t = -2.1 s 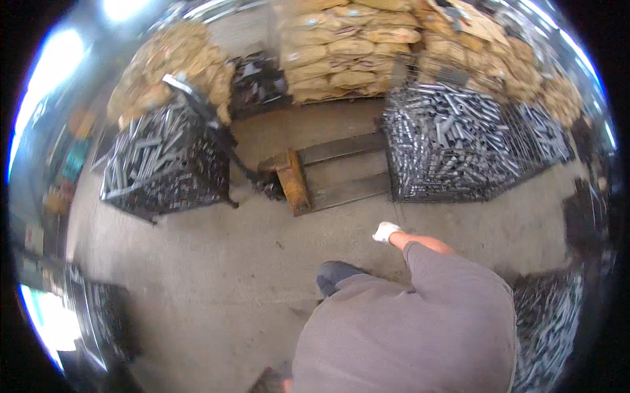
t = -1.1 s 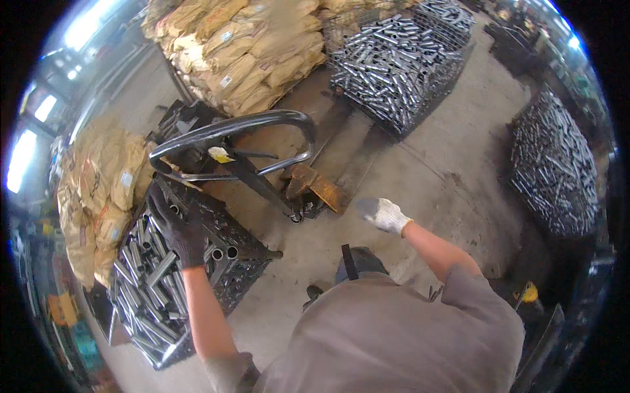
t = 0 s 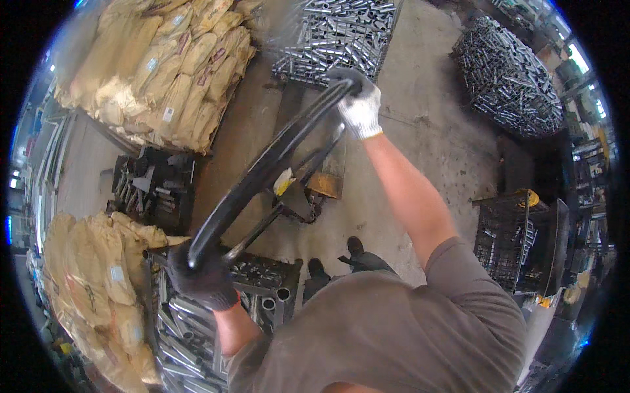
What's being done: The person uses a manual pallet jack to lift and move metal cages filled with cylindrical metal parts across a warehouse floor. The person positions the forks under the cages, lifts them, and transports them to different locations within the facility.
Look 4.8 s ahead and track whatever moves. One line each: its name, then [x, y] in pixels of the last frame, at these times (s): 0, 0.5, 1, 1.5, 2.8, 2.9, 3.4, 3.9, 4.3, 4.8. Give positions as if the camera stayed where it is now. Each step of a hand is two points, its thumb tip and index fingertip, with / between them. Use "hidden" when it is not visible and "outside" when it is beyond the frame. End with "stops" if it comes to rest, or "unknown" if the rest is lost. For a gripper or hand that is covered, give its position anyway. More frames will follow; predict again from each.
manual pallet jack with orange base and black handle: [307, 187] [310, 183] [301, 187] [302, 192] [297, 180] [297, 178] [299, 183] [262, 183] [263, 163] [261, 161]
left hand: [206, 242]/[195, 247] [252, 267]/[236, 259] [223, 253]/[209, 254] [224, 252]/[213, 258] [152, 197]/[152, 196] [154, 208]/[151, 205] [228, 255]/[216, 260] [116, 239]/[116, 237] [107, 146]/[111, 143] [116, 128]/[120, 131]
right hand: [337, 89]/[332, 74] [300, 74]/[296, 69] [326, 81]/[331, 75] [339, 84]/[340, 74] [352, 209]/[351, 184] [357, 196]/[355, 173] [299, 90]/[296, 92] [211, 120]/[216, 117] [181, 188]/[181, 182] [188, 177]/[185, 163]

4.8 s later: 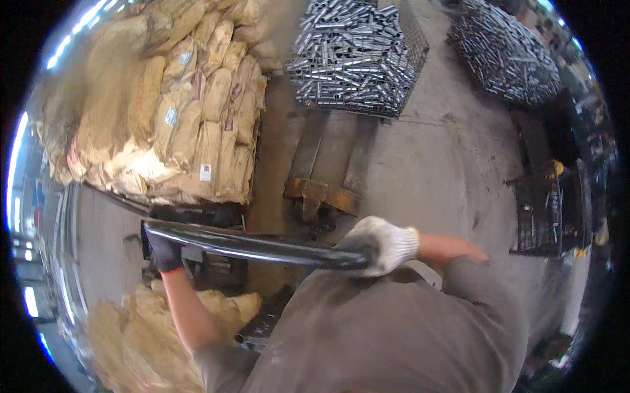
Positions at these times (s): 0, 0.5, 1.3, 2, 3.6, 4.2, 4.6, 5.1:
manual pallet jack with orange base and black handle: [319, 198] [307, 203] [274, 189] [328, 145] [300, 108] [281, 120] [312, 88] [333, 61]
left hand: [162, 215]/[168, 216] [158, 185]/[170, 194] [325, 88]/[326, 90] [262, 181]/[266, 166] [263, 97]/[264, 92] [219, 128]/[222, 129] [252, 72]/[253, 65] [284, 32]/[284, 30]
right hand: [351, 274]/[334, 257] [329, 298]/[314, 269] [322, 285]/[335, 273] [469, 220]/[469, 211] [423, 167]/[428, 161] [360, 240]/[364, 237] [413, 142]/[424, 140] [420, 38]/[419, 38]

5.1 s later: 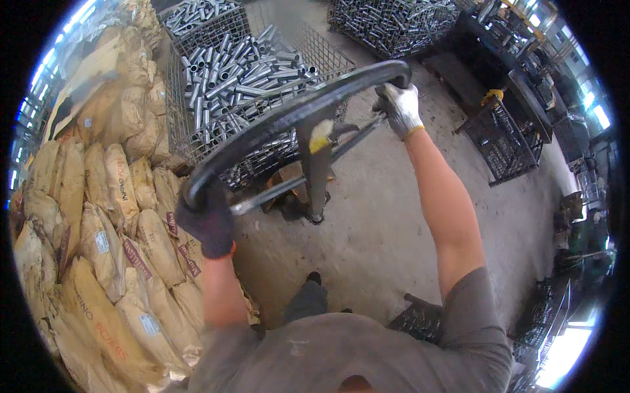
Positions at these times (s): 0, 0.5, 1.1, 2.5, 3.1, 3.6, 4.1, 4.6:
manual pallet jack with orange base and black handle: [301, 187] [312, 181] [404, 215] [379, 178] [363, 177] [370, 173] [398, 170] [423, 165]
left hand: [207, 178]/[203, 171] [203, 151]/[177, 137] [380, 320]/[377, 319] [448, 291]/[442, 293] [459, 293]/[445, 296] [454, 291]/[447, 293] [438, 289]/[429, 295] [427, 280]/[421, 286]
right hand: [380, 84]/[377, 83] [364, 85]/[368, 64] [447, 251]/[437, 245] [475, 240]/[469, 237] [473, 247]/[470, 244] [473, 241]/[469, 239] [474, 226]/[472, 223] [464, 205]/[460, 200]

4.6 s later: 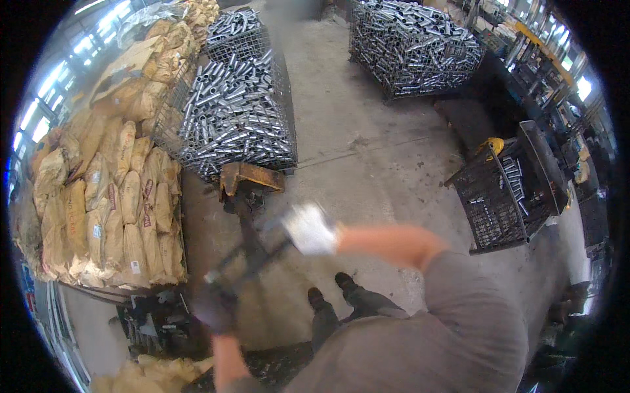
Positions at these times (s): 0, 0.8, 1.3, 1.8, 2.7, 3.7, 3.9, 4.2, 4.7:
manual pallet jack with orange base and black handle: [246, 182] [239, 186] [234, 185] [236, 183] [246, 181] [237, 187] [232, 187] stops
left hand: [228, 286]/[220, 286] [286, 326]/[277, 318] [302, 339]/[291, 338] [301, 335]/[293, 332] [232, 288]/[218, 288] [235, 285]/[222, 286] [248, 293]/[236, 292] [276, 313]/[267, 309] [304, 327]/[297, 324]
right hand: [295, 237]/[293, 231] [342, 282]/[341, 279] [351, 295]/[348, 291] [350, 295]/[348, 290] [300, 237]/[300, 232] [297, 231]/[296, 227] [309, 243]/[303, 235] [332, 260]/[329, 255] [353, 281]/[352, 274]

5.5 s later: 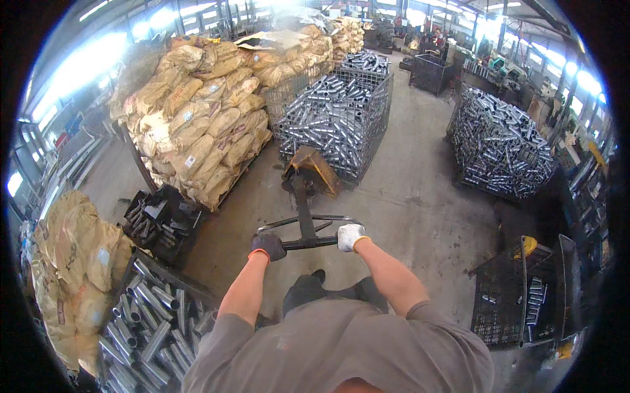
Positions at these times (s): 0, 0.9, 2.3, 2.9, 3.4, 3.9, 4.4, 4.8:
manual pallet jack with orange base and black handle: [308, 169] [358, 175] [338, 150] [352, 110] [343, 109] [333, 110] [303, 104] [298, 103]
wire mesh cage of shiny metal tubes: [330, 122] [340, 131] [340, 140] [343, 124] [343, 117] [332, 120] [319, 117] [322, 113]
left hand: [280, 250]/[275, 247] [407, 220]/[397, 196] [296, 139]/[290, 139] [304, 101]/[296, 109] [317, 86]/[310, 84] [311, 71]/[304, 72] [259, 78]/[253, 80] [244, 87]/[243, 88]
right hand: [345, 241]/[345, 241] [434, 176]/[429, 167] [431, 192]/[449, 191] [432, 126]/[440, 126] [417, 93]/[420, 90] [364, 77]/[370, 78] [311, 71]/[315, 73] [303, 74]/[308, 75]

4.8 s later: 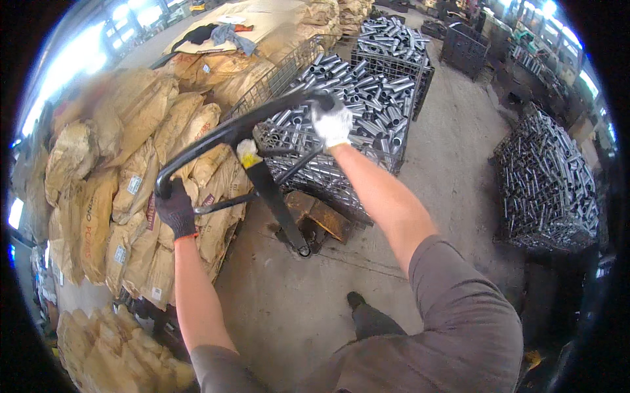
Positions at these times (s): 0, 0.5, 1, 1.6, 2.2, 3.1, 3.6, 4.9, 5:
manual pallet jack with orange base and black handle: [309, 216] [278, 226] [262, 228] [264, 230] [217, 307] [276, 387] outside outside outside
left hand: [175, 178]/[174, 181] [186, 158]/[186, 159] [198, 147]/[198, 146] [187, 182]/[187, 179] [166, 275]/[164, 269] outside outside outside outside
right hand: [311, 104]/[321, 99] [339, 132]/[345, 129] [349, 146]/[355, 142] [353, 207]/[356, 204] [265, 353]/[273, 346] outside outside outside outside

